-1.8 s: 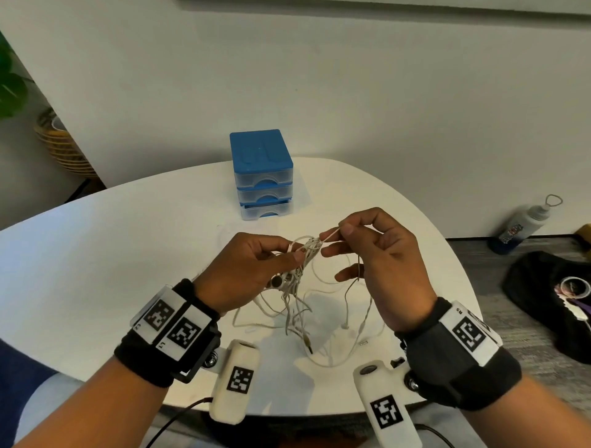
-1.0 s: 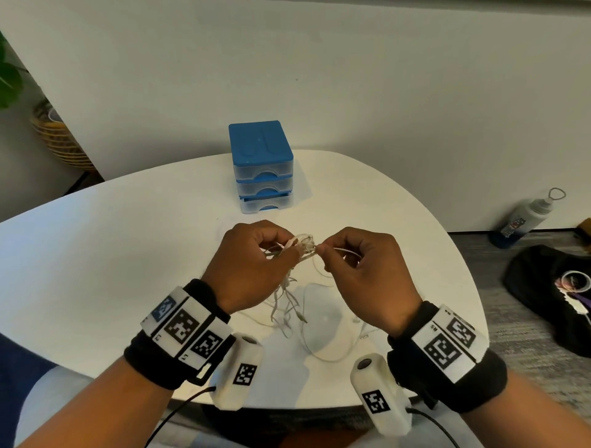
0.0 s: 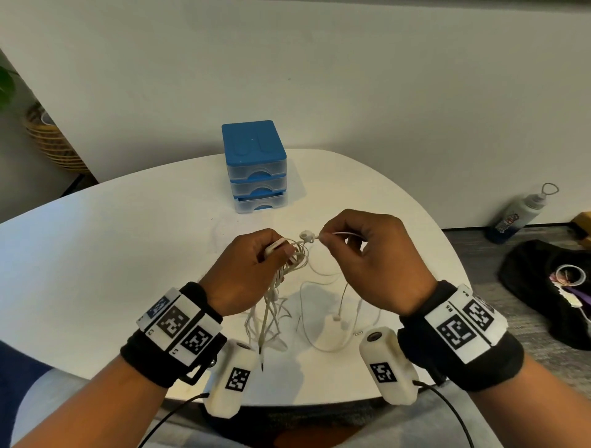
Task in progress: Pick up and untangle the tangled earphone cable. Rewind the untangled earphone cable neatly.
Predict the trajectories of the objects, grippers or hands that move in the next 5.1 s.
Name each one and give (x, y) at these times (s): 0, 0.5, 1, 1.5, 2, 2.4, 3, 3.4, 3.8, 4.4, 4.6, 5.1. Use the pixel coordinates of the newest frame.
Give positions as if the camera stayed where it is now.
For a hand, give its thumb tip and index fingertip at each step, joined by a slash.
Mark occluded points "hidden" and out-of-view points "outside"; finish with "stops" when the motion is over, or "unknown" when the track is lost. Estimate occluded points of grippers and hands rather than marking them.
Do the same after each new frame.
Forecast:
white earphone cable: (332, 300) (322, 293) (331, 272) (333, 267) (336, 267) (339, 266) (314, 277) (320, 257) (311, 291) (307, 279) (308, 282) (267, 267)
tangled bunch of white earphone cables: (275, 286) (258, 298) (221, 248) (233, 272) (231, 273) (200, 252) stops
left hand: (289, 242)/(290, 256) (301, 246)/(299, 249) (239, 192)/(244, 197) (239, 240)/(241, 237) (236, 251)/(234, 243) (316, 291)/(315, 295) (298, 236)/(302, 257) (270, 221)/(283, 216) (310, 257)/(320, 253) (295, 239)/(314, 238) (295, 245)/(313, 248) (256, 212)/(268, 204)
right hand: (324, 234)/(324, 242) (328, 234)/(330, 238) (360, 198)/(352, 199) (308, 347)/(321, 320) (362, 301)/(356, 297) (375, 323)/(368, 316) (309, 251)/(306, 255) (274, 279)/(267, 286) (296, 250)/(302, 267) (305, 223)/(300, 229) (307, 229)/(305, 230) (269, 276)/(268, 292)

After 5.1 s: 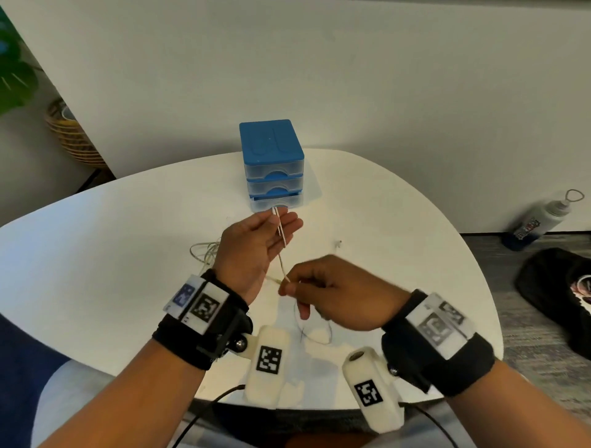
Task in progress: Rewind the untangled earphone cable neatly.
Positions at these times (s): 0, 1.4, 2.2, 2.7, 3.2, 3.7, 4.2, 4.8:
white earphone cable: (286, 272) (290, 212) (271, 222) (283, 256) (247, 192) (315, 238) (266, 209) (315, 255)
left hand: (275, 216)/(288, 208) (273, 184)/(292, 178) (265, 194)/(287, 202) (293, 233)/(304, 257) (219, 160)/(245, 158) (309, 213)/(327, 233) (248, 175)/(269, 179) (321, 212)/(344, 253)
right hand: (289, 282)/(287, 299) (313, 248)/(304, 258) (281, 263)/(276, 277) (306, 229)/(307, 237) (286, 263)/(273, 280) (329, 205)/(328, 228) (287, 274)/(272, 277) (328, 228)/(333, 242)

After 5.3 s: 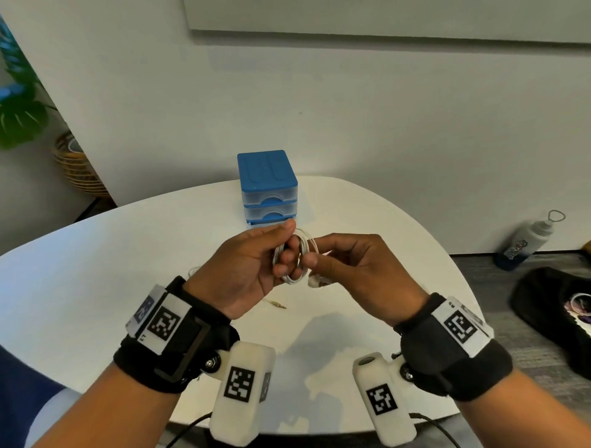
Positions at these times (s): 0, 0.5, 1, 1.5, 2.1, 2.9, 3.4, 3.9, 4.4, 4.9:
white earphone cable: (295, 257) (298, 258) (291, 263) (291, 263) (301, 267) (309, 263) (305, 263) (315, 264) (290, 253) (294, 256)
left hand: (291, 221)/(297, 247) (294, 222)/(302, 247) (289, 225)/(293, 245) (292, 226)/(296, 248) (298, 234)/(313, 254) (307, 237)/(314, 260) (306, 236)/(313, 252) (308, 232)/(310, 256) (274, 220)/(285, 250) (277, 226)/(287, 255)
right hand: (310, 257)/(300, 253) (305, 254)/(297, 252) (305, 264)/(300, 269) (318, 247)/(314, 243) (316, 253)/(311, 248) (320, 254)/(318, 257) (320, 249)/(318, 248) (331, 245)/(314, 242) (307, 258)/(300, 245) (304, 265)/(309, 255)

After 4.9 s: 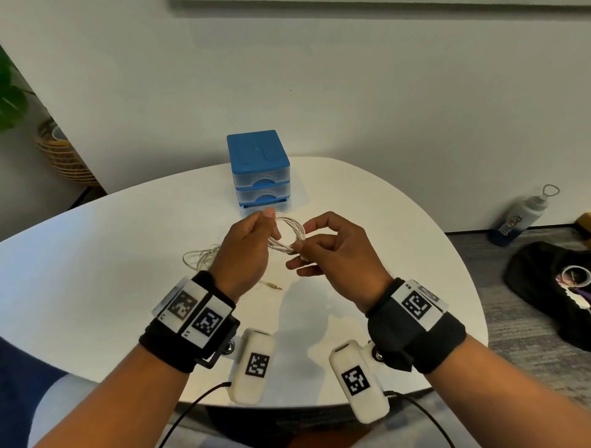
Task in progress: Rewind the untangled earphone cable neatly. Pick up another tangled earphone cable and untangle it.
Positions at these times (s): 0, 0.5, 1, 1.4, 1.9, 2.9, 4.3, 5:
white earphone cable: (286, 236) (318, 275) (328, 273) stops
tangled bunch of white earphone cables: (201, 258) (201, 258) (227, 269) (219, 275) (215, 264) (211, 250) (118, 255) hidden
left hand: (268, 206)/(280, 235) (287, 268)/(290, 275) (245, 249)/(246, 254) (212, 254)/(195, 253) (230, 262)/(229, 262) (235, 256)/(234, 263) (178, 15)/(193, 18) unknown
right hand: (296, 244)/(301, 234) (322, 271)/(324, 271) (353, 240)/(365, 250) (334, 241)/(341, 251) (307, 267)/(314, 274) (335, 267)/(324, 255) (275, 243)/(281, 253) unknown

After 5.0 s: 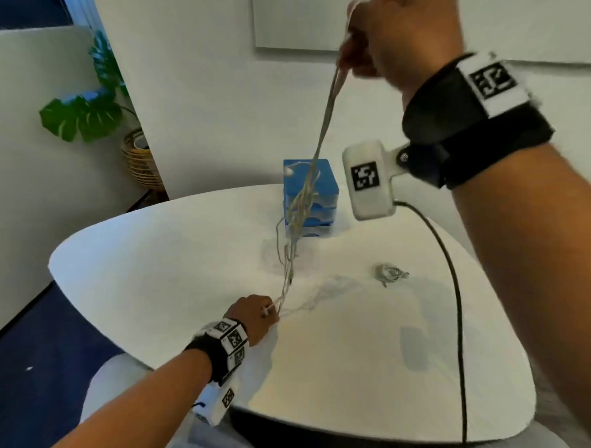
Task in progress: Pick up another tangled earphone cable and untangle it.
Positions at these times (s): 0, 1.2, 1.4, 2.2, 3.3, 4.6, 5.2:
tangled bunch of white earphone cables: hidden (308, 259) (307, 269) (330, 278) (322, 273) (327, 270) (340, 262)

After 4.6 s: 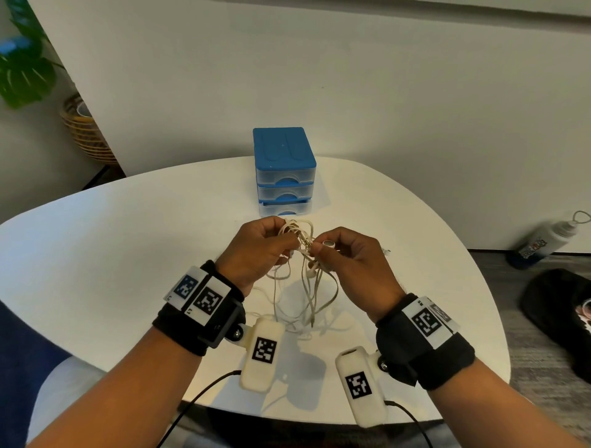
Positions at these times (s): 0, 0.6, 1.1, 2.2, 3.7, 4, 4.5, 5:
tangled bunch of white earphone cables: (303, 263) (318, 253) (298, 274) (301, 283) (313, 295) (294, 290) (303, 291) (335, 248)
thin white cable: hidden hidden hidden hidden (183, 242) (199, 247) stops
left hand: (299, 238)/(302, 234) (288, 251)/(286, 253) (249, 236)/(255, 231) (306, 251)/(317, 217) (238, 271)/(234, 249) (302, 352)/(308, 335) (297, 273)/(298, 279) (219, 189)/(228, 172)
right hand: (317, 245)/(313, 248) (344, 225)/(340, 227) (313, 257)/(312, 244) (309, 242)/(320, 245) (350, 277)/(358, 276) (306, 309)/(305, 315) (294, 294)/(298, 283) (324, 210)/(323, 221)

